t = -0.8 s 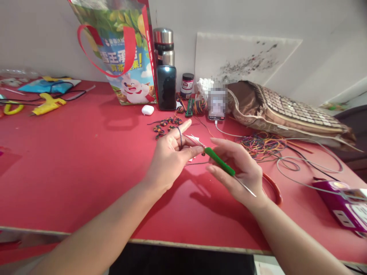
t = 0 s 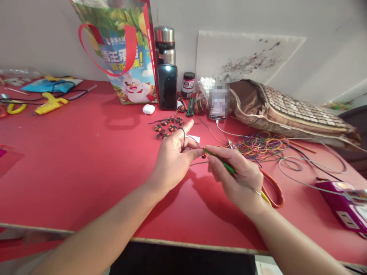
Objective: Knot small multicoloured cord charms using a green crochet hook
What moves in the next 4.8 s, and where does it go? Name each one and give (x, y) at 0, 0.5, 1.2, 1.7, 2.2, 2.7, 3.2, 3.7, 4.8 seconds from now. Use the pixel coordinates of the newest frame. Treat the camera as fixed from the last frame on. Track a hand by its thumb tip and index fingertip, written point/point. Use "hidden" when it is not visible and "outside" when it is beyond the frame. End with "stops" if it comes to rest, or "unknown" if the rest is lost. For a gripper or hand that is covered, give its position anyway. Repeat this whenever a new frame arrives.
green crochet hook: (222, 162) (226, 157) (229, 149) (237, 145) (241, 144) (250, 143) (246, 145) (236, 149) (243, 157)
small multicoloured cord charm with trailing cord: (204, 154) (206, 152) (205, 151) (205, 151) (205, 152) (207, 160) (209, 165) (205, 157) (210, 163)
left hand: (215, 147)/(196, 119) (215, 148)/(195, 121) (215, 147)/(191, 119) (215, 148)/(193, 120) (214, 148)/(198, 121) (218, 158)/(210, 130) (221, 167)/(218, 141) (220, 157)/(211, 130) (217, 164)/(215, 136)
right hand: (210, 159)/(204, 149) (222, 156)/(213, 147) (226, 148)/(219, 141) (236, 141)/(227, 140) (239, 139)/(230, 140) (248, 135)/(239, 142) (247, 135)/(235, 145) (230, 145)/(225, 146) (230, 153)/(226, 156)

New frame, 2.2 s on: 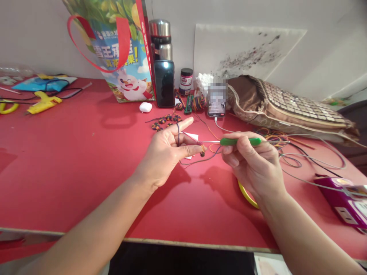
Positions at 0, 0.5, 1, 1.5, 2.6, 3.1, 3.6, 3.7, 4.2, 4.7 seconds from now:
green crochet hook: (240, 141) (249, 141) (245, 143) (235, 147) (241, 155) (244, 158) (239, 160) (235, 161) (226, 166) (235, 161)
small multicoloured cord charm with trailing cord: (203, 150) (204, 159) (207, 164) (203, 156) (208, 162) (205, 162) (207, 157) (206, 155) (202, 148) (200, 149)
left hand: (212, 147)/(196, 118) (216, 156)/(208, 127) (219, 166)/(217, 139) (218, 155)/(209, 127) (215, 163)/(213, 134) (205, 163)/(216, 138) (215, 156)/(205, 137) (215, 154)/(204, 137) (216, 148)/(201, 125) (210, 150)/(202, 131)
right hand: (238, 137)/(229, 138) (247, 132)/(238, 139) (246, 132)/(234, 143) (228, 143)/(224, 144) (228, 151)/(224, 154) (225, 154)/(228, 162) (220, 156)/(215, 158) (217, 158)/(210, 154) (209, 161)/(202, 151) (218, 155)/(211, 156)

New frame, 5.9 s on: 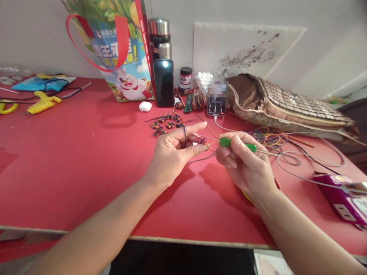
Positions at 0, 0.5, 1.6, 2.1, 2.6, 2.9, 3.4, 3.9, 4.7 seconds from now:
green crochet hook: (237, 145) (235, 151) (230, 162) (223, 162) (220, 160) (223, 159) (227, 156) (233, 150) (233, 152)
left hand: (215, 147)/(208, 125) (217, 145)/(209, 122) (213, 145)/(210, 126) (212, 134)/(211, 129) (213, 139)/(205, 121) (213, 138)/(200, 114) stops
right hand: (231, 138)/(223, 139) (222, 146)/(217, 138) (214, 156)/(200, 147) (211, 158)/(201, 144) (209, 159)/(205, 142) (212, 158)/(205, 142) (214, 155)/(210, 142) (228, 146)/(218, 140) (225, 149)/(218, 139)

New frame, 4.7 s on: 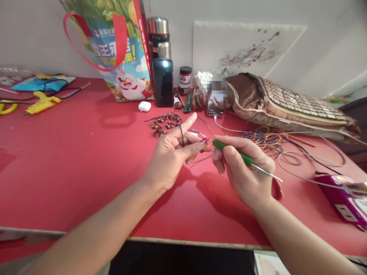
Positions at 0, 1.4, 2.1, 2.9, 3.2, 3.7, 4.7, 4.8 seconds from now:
green crochet hook: (233, 152) (240, 148) (240, 149) (231, 155) (231, 154) (232, 153) (223, 154) (224, 158)
small multicoloured cord charm with trailing cord: (206, 144) (200, 143) (201, 143) (201, 144) (198, 142) (201, 144) (203, 148) (203, 148)
left hand: (212, 141)/(198, 112) (207, 141)/(192, 110) (209, 141)/(191, 107) (212, 140)/(183, 106) (206, 136)/(184, 110) (211, 140)/(178, 109) (215, 145)/(185, 114) (215, 143)/(185, 113)
right hand: (224, 149)/(217, 139) (229, 143)/(223, 140) (230, 145)/(221, 139) (220, 153)/(210, 142) (220, 152)/(210, 142) (222, 151)/(214, 140) (213, 153)/(205, 140) (214, 155)/(207, 140)

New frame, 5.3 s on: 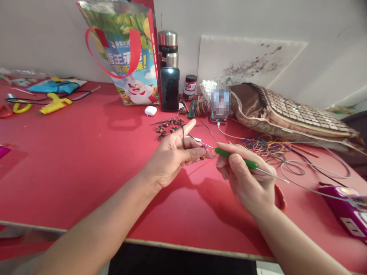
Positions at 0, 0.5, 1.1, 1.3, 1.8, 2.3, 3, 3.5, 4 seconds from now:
green crochet hook: (236, 158) (240, 157) (241, 156) (243, 157) (252, 157) (247, 153) (242, 151) (243, 154) (244, 158)
small multicoloured cord charm with trailing cord: (204, 150) (201, 150) (199, 149) (198, 150) (196, 157) (202, 154) (208, 159) (209, 164) (207, 163)
left hand: (214, 149)/(192, 121) (212, 148)/(191, 121) (209, 147)/(192, 119) (207, 147)/(198, 120) (203, 155)/(210, 133) (212, 153)/(204, 122) (216, 162)/(208, 127) (210, 165)/(208, 130) (208, 162)/(207, 131)
right hand: (229, 157)/(219, 146) (234, 156)/(222, 146) (235, 154)/(222, 146) (236, 154)/(224, 147) (249, 153)/(236, 150) (244, 147)/(230, 145) (236, 143)/(226, 148) (235, 145)/(229, 152) (233, 151)/(229, 156)

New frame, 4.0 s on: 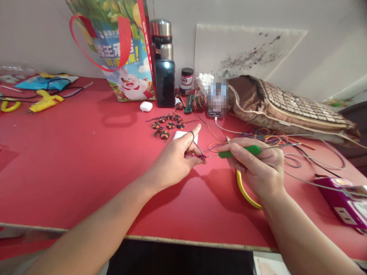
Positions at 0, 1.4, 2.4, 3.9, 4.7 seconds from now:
green crochet hook: (240, 152) (227, 163) (247, 150) (243, 151) (244, 146)
small multicoloured cord charm with trailing cord: (203, 158) (200, 146) (205, 157) (211, 165) (212, 153)
left hand: (204, 158)/(203, 126) (213, 146)/(198, 115) (207, 157)/(218, 141) (215, 160)/(227, 146) (219, 153)/(220, 126)
right hand: (229, 145)/(224, 151) (215, 160)/(204, 146) (237, 141)/(231, 149) (238, 142)/(231, 150) (244, 139)/(232, 142)

